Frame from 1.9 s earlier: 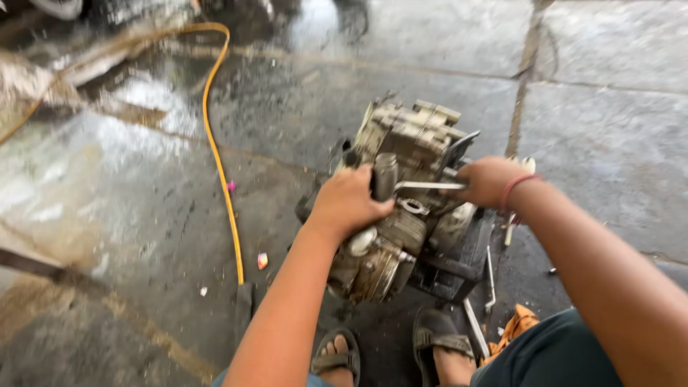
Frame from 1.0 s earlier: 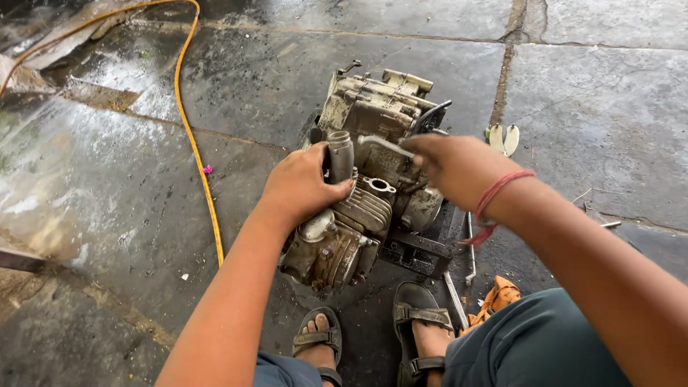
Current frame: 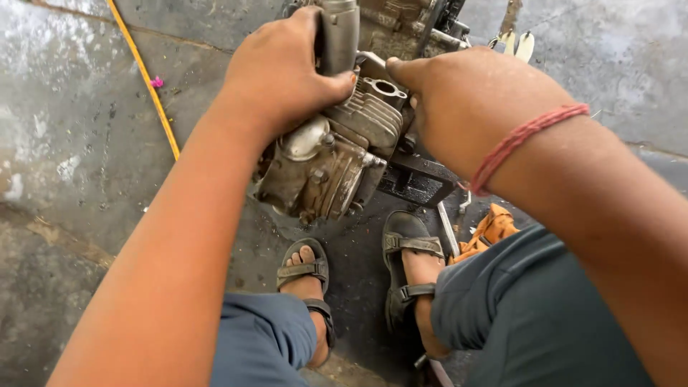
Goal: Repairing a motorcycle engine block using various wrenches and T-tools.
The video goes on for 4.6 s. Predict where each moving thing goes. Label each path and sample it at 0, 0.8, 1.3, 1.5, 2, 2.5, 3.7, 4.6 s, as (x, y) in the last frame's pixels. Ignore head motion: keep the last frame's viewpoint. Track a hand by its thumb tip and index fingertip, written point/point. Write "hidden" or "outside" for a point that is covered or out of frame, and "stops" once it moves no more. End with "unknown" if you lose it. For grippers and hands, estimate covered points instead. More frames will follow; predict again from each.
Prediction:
silver offset ring spanner: (381, 63) (433, 60) (408, 68) (407, 68) (398, 73) (386, 84) (459, 84) (432, 70)
grimy motorcycle engine: (360, 86) (362, 71) (353, 74) (351, 73) (338, 82) (333, 94) (352, 94) (363, 75)
left hand: (351, 81)/(316, 32) (354, 75)/(318, 18) (345, 74)/(315, 30) (343, 77)/(311, 31) (340, 81)/(308, 44) (322, 94)/(322, 11) (339, 86)/(329, 3) (342, 101)/(317, 29)
right hand: (427, 108)/(397, 66) (493, 88)/(451, 45) (471, 110)/(428, 51) (457, 101)/(425, 55) (424, 96)/(410, 72) (429, 117)/(408, 84) outside/(536, 29) outside

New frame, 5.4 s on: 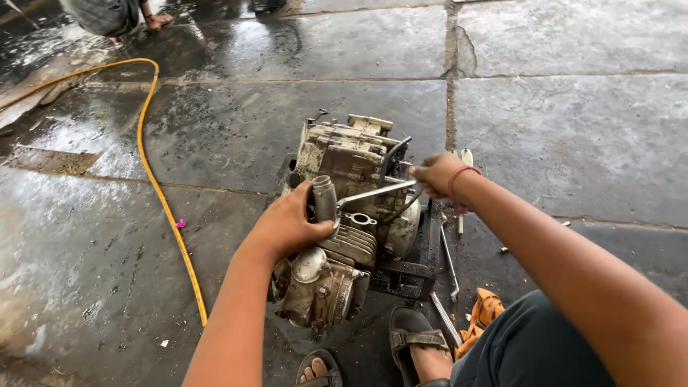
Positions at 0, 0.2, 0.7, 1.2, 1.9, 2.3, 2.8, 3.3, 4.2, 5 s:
silver offset ring spanner: (387, 189) (386, 196) (348, 201) (347, 192) (401, 219) (415, 207) (393, 209) (408, 221) (414, 224) (407, 220)
grimy motorcycle engine: (344, 215) (342, 215) (339, 212) (338, 213) (324, 212) (331, 216) (325, 221) (322, 224) (324, 229) (330, 228)
left hand: (331, 228)/(305, 179) (330, 230)/(305, 181) (329, 225)/(304, 183) (324, 225)/(297, 176) (327, 219)/(307, 178) (335, 222)/(313, 193) (329, 225)/(306, 192) (397, 235)/(387, 211) (377, 227)/(382, 224) (382, 226)/(383, 224)
right hand: (413, 167)/(419, 173) (397, 178)/(419, 189) (349, 207)/(362, 201) (351, 198)/(335, 184) (338, 207)/(344, 202) (348, 208)/(370, 205) (395, 223)/(423, 218) (446, 165)/(432, 191) (422, 186)/(442, 200) (439, 176)/(440, 188)

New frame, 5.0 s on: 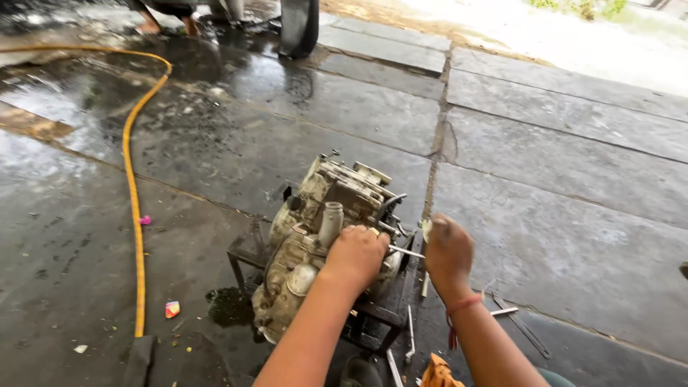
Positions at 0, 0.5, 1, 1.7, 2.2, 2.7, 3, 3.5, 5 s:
silver offset ring spanner: (400, 249) (391, 235) (385, 211) (393, 200) (411, 213) (460, 216) (394, 232) hidden (412, 212)
grimy motorcycle engine: (328, 239) (349, 233) (357, 209) (355, 218) (355, 221) (358, 217) (357, 217) (346, 220) (330, 215)
left hand: (377, 249)/(377, 248) (350, 197)/(329, 189) (351, 214)/(335, 209) (354, 184)/(339, 187) (354, 185)/(335, 187) (359, 165)/(339, 176) (345, 157)/(333, 169) (360, 169)/(343, 179) (358, 183)/(347, 171)
right hand: (438, 217)/(434, 229) (466, 204)/(454, 217) (414, 179)/(418, 195) (397, 197)/(404, 206) (394, 205)/(398, 207) (436, 150)/(421, 167) (355, 201)/(361, 227) (359, 209)/(358, 209) (370, 210)/(389, 211)

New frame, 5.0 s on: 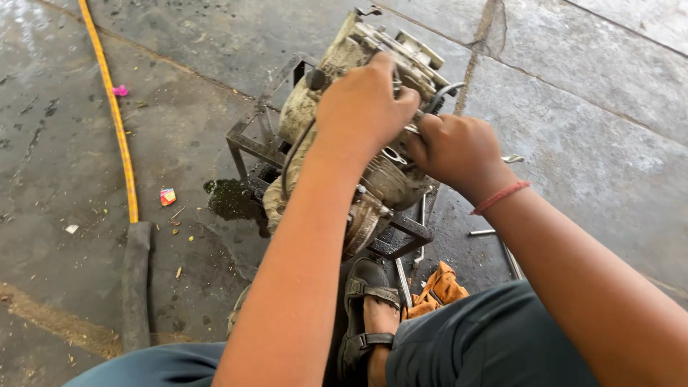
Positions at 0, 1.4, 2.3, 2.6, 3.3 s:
silver offset ring spanner: (462, 144) (416, 130) (422, 143) (439, 139) (476, 152)
grimy motorcycle engine: (360, 134) (394, 139) (407, 139) (409, 141) (399, 141)
left hand: (406, 96)/(390, 77) (401, 94)/(385, 88) (414, 91)/(394, 85) (426, 67)/(390, 84) (417, 71)/(398, 92)
right hand: (409, 135)/(431, 139) (478, 93)/(480, 109) (440, 124)/(454, 167) (449, 149)/(446, 154) (509, 178)/(479, 144)

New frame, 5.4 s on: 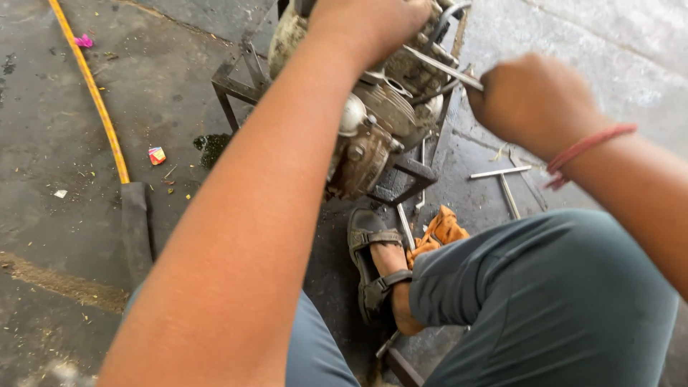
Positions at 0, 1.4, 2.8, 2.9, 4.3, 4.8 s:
silver offset ring spanner: (457, 74) (445, 81) (450, 89) (470, 78) (466, 77) (451, 83)
grimy motorcycle engine: (371, 81) (398, 60) (395, 57) (397, 53) (410, 66) (411, 59)
left hand: (427, 4)/outside outside outside (420, 3)/(387, 2) (396, 69)/(364, 11) (418, 49)/(364, 25)
right hand: (471, 96)/(494, 112) (478, 138)/(481, 136) (487, 133)/(464, 87) (499, 117)/(477, 75) (494, 112)/(471, 72) (488, 128)/(456, 89)

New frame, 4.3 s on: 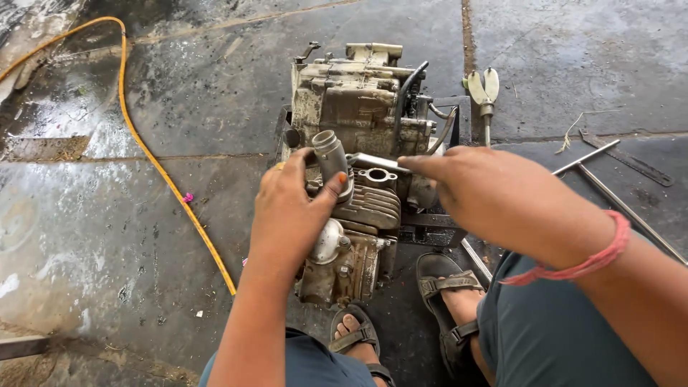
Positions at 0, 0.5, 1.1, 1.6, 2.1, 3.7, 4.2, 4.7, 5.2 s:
silver offset ring spanner: (400, 167) (391, 175) (392, 174) (406, 164) (400, 136) (375, 122) (394, 123) (418, 125) (395, 150)
grimy motorcycle engine: (357, 170) (351, 169) (350, 169) (341, 172) (341, 166) (383, 168) (380, 179) (388, 173) (377, 181)
left hand: (343, 183)/(302, 151) (341, 172)/(309, 158) (342, 176)/(314, 172) (345, 198)/(312, 182) (344, 197)/(308, 178) (354, 183)/(324, 167) (355, 186)/(328, 167) stops
right hand: (439, 187)/(408, 155) (441, 203)/(403, 173) (424, 196)/(412, 173) (401, 188)/(449, 171) (398, 136)/(428, 129) (392, 123)/(388, 122) unknown

